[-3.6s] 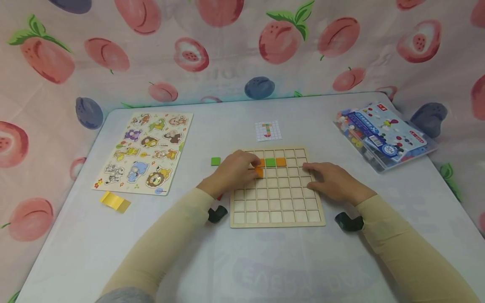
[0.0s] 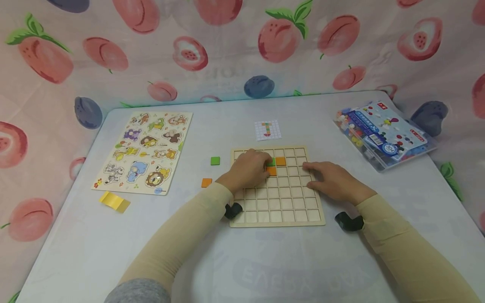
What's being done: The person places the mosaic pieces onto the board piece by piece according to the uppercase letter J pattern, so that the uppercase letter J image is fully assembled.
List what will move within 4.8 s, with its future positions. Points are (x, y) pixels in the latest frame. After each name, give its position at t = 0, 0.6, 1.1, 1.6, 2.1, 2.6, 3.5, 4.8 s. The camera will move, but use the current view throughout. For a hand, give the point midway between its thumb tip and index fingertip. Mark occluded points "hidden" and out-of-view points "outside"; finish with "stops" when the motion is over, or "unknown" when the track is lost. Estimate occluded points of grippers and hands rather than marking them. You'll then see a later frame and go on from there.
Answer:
green square tile: (215, 161) (215, 161) (215, 161) (215, 161) (215, 161) (216, 161) (219, 169) (243, 172)
left hand: (271, 168) (265, 166) (248, 167) (226, 166) (217, 164) (217, 164) (220, 170) (244, 171)

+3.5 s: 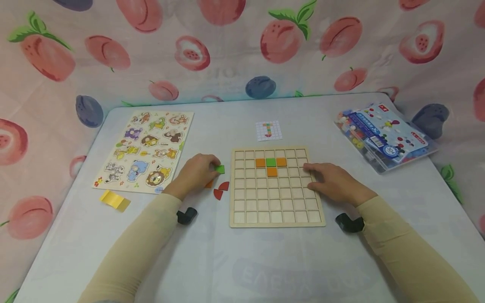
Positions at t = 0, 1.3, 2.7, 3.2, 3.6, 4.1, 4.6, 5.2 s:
green square tile: (220, 169) (244, 172) (266, 181) (268, 182) (271, 182) stops
left hand: (221, 170) (245, 172) (267, 179) (270, 179) (271, 180) stops

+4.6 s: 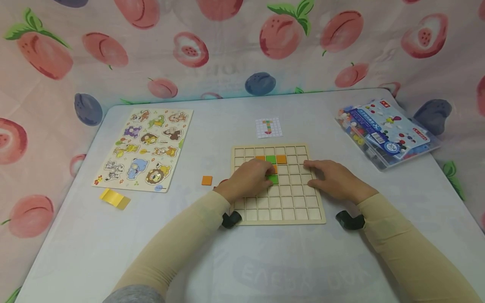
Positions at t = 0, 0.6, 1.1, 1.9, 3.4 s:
left hand: (274, 179) (274, 178) (274, 178) (257, 172) (212, 180)

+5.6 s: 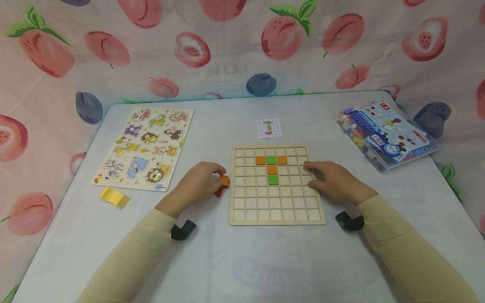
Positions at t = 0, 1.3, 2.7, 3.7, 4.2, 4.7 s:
orange square tile: (224, 181) (252, 187) (268, 191) (272, 190) stops
left hand: (226, 179) (253, 187) (270, 190) (273, 189) stops

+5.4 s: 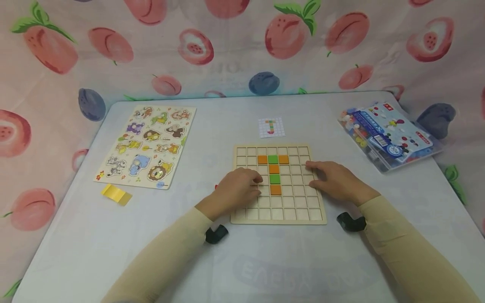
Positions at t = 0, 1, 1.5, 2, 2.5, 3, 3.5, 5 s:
left hand: (261, 187) (230, 183) (228, 182) (229, 182) (230, 182) (229, 180) stops

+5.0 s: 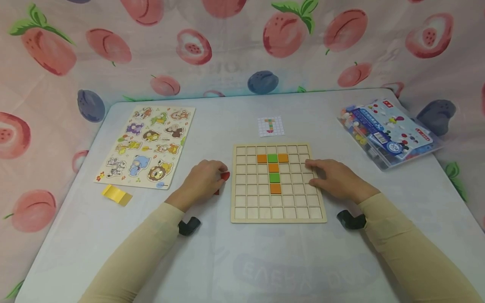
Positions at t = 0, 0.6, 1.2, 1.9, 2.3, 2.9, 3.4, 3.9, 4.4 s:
red quarter-circle tile: (225, 176) (225, 175) (234, 175) (254, 182) (260, 184) (269, 191) (272, 195) (274, 197) (275, 199)
left hand: (227, 176) (225, 175) (236, 175) (255, 183) (261, 185) (269, 191) (272, 196) (273, 197) (275, 199)

